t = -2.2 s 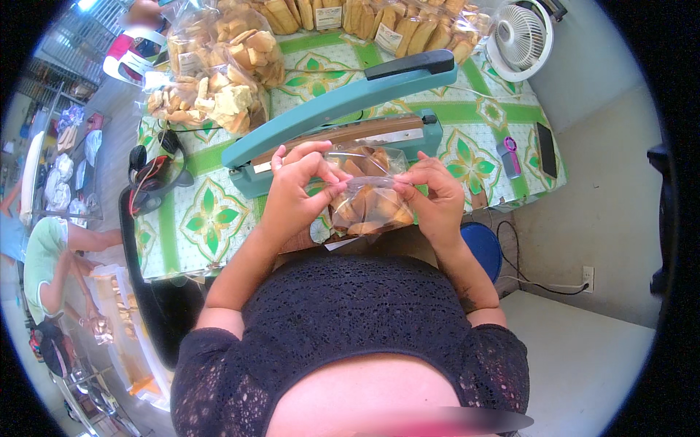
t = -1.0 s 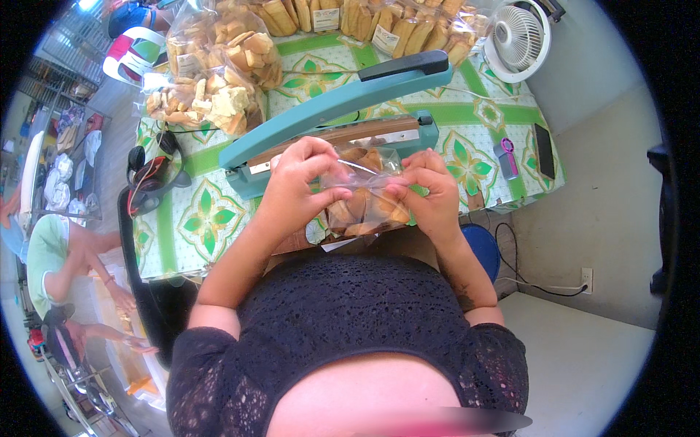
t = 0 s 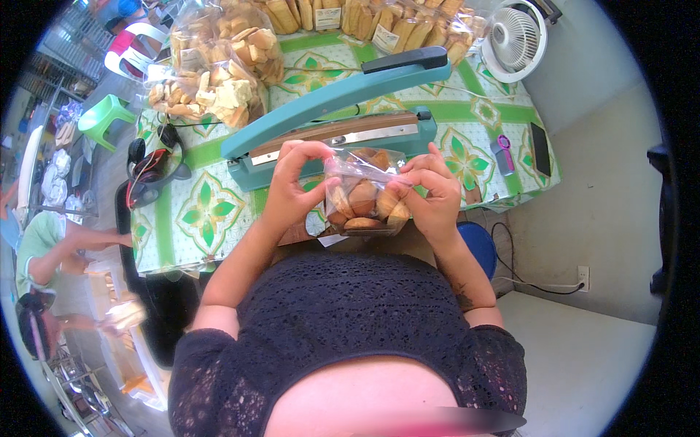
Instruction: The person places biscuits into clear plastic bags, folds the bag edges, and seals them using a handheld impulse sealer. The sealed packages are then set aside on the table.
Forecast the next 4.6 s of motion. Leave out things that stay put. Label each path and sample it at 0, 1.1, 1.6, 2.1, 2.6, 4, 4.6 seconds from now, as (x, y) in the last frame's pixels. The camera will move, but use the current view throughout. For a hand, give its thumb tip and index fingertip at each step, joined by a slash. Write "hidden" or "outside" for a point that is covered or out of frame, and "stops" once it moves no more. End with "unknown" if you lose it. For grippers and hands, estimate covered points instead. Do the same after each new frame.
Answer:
clear bag of biscuits: (365, 197) (374, 202) (375, 196) (376, 198) (372, 200) (413, 177) (409, 177)
left hand: (334, 177)/(329, 161) (370, 191)/(364, 180) (365, 190)/(360, 183) (369, 193)/(370, 171) (340, 190)/(334, 185) (337, 117)/(329, 113) (364, 123)/(352, 121)
right hand: (392, 183)/(400, 183) (391, 190)/(400, 186) (390, 189)/(397, 182) (392, 196)/(399, 186) (402, 197)/(405, 195) (395, 119)/(401, 117) (393, 120)/(399, 119)

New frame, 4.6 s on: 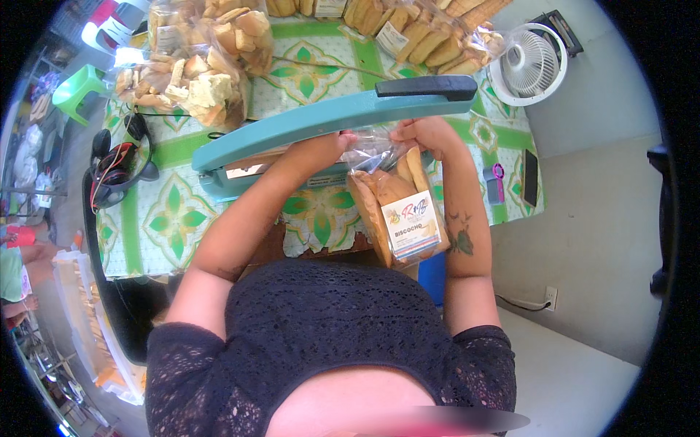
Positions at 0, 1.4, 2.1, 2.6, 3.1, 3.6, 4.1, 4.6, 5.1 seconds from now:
clear bag of biscuits: (398, 201) (403, 214) (402, 216) (394, 215) (396, 216) (395, 214) (390, 209) (403, 226) (382, 204)
left hand: (357, 137)/(344, 131) (397, 197)/(395, 161) (391, 207)/(378, 197) (387, 208)/(380, 195) (402, 213)/(401, 188) (386, 208)/(374, 196) (384, 204)/(378, 184) (371, 197)/(365, 195) (344, 138)/(341, 142)
right hand: (389, 136)/(395, 135) (433, 208)/(439, 204) (422, 227)/(432, 212) (413, 220)/(412, 208) (416, 215)/(421, 206) (421, 215)/(434, 213) (418, 219)/(426, 209) (442, 222)/(447, 218) (397, 130)/(398, 133)

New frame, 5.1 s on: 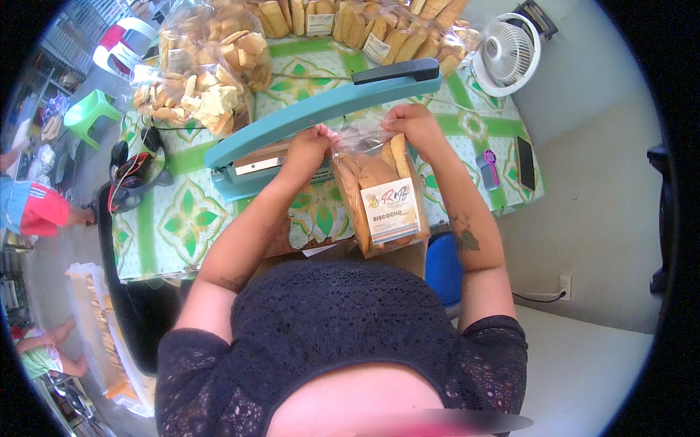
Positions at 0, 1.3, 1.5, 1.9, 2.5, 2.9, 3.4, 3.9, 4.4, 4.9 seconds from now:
clear bag of biscuits: (378, 193) (370, 173) (372, 177) (375, 178) (376, 181) (374, 181) (358, 185) (364, 185) (361, 183) (359, 182)
left hand: (338, 135)/(336, 140) (351, 132)/(352, 135) (350, 133)/(351, 135) (351, 133)/(351, 132) (349, 134)/(348, 131) (348, 137)/(348, 135) (354, 142)/(353, 140) (350, 141)/(349, 137) stops
right hand: (386, 125)/(387, 127) (367, 127)/(370, 112) (370, 128)/(374, 113) (437, 81)/(439, 77) (372, 80)/(394, 89) (404, 95)/(423, 71) (392, 208)/(401, 193) (400, 154)/(402, 151) (370, 132)/(373, 124) (369, 131)/(370, 123)

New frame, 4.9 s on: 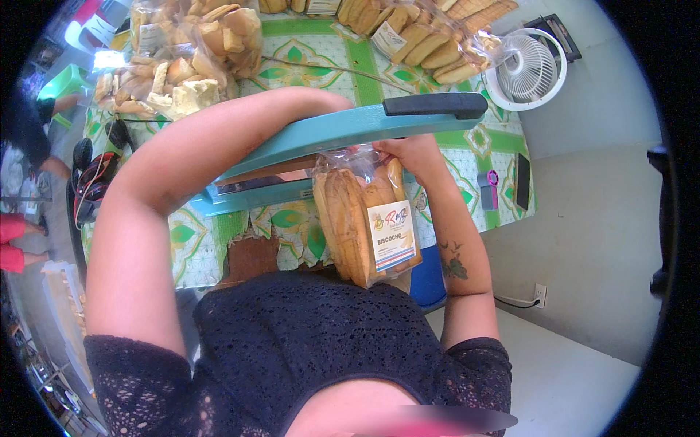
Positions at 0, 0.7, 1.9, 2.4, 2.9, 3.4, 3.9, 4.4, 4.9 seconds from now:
clear bag of biscuits: (366, 219) (367, 217) (385, 242) (348, 234) outside (311, 30) (302, 13) stops
clear bag of biscuits: (480, 11) (480, 11) (480, 11) (480, 11) (480, 11) (480, 11) (480, 11) (569, 14) (470, 196)
left hand: (348, 150)/(348, 141) (354, 154)/(356, 148) (367, 295)/(367, 202) (332, 287)/(329, 194) outside (332, 9)/outside (475, 81)/(447, 22) (524, 87)/(486, 13) (451, 256)/(444, 138)
right hand: (375, 143)/(376, 132) (490, 108)/(483, 109) (396, 289)/(423, 214) (360, 285)/(397, 199) (417, 226)/(458, 150) (384, 39)/(396, 12) (482, 13)/(523, 13) (544, 6)/(545, 14) (496, 234)/(497, 240)

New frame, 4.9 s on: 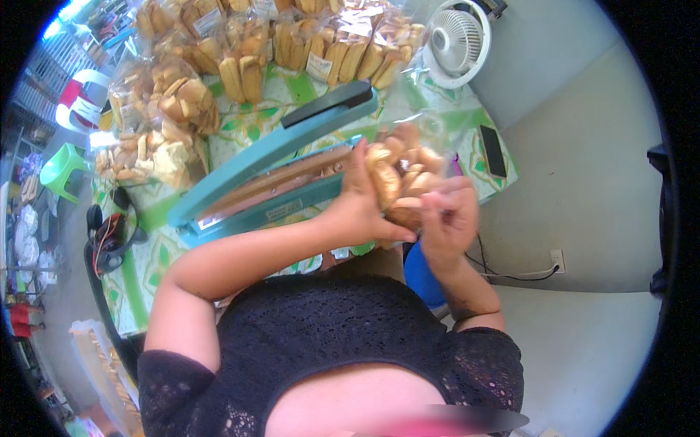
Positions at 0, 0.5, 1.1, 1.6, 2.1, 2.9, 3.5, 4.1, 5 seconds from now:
clear bag of biscuits: (405, 175) (333, 212) (329, 215) (319, 222) (320, 216) (325, 223) (314, 222) (309, 224) (299, 225)
left hand: (407, 235)/(360, 132) (310, 286)/(284, 178) (285, 191)/(303, 163) (280, 178)/(286, 165) (255, 185)/(277, 155) (273, 184)/(281, 183) (270, 181)/(261, 174) (271, 188)/(259, 185) (220, 178)/(227, 169)
right hand: (425, 197)/(430, 202) (398, 238)/(386, 167) (364, 169)/(354, 147) (341, 166)/(339, 151) (396, 175)/(390, 178) (344, 180)/(338, 180) (339, 181)/(333, 169) (339, 175)/(338, 166) (338, 183)/(333, 172)

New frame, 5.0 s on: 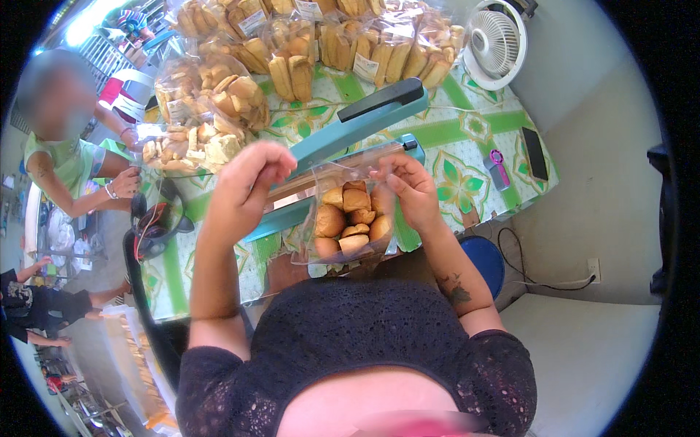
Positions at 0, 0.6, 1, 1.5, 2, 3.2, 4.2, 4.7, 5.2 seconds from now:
left hand: (277, 166)/(285, 158) (320, 184)/(319, 181) (327, 255)/(344, 200) (340, 237)/(330, 228) (347, 221)/(336, 213) (333, 189)/(314, 171) (339, 249)/(336, 216) (332, 236)/(334, 214) (339, 266)/(318, 245)
right hand: (389, 178)/(384, 167) (390, 204)/(384, 180) (368, 252)/(380, 187) (395, 222)/(396, 217) (389, 210)/(390, 207) (378, 188)/(377, 174) (363, 245)/(362, 201) (378, 224)/(375, 214) (387, 243)/(401, 230)

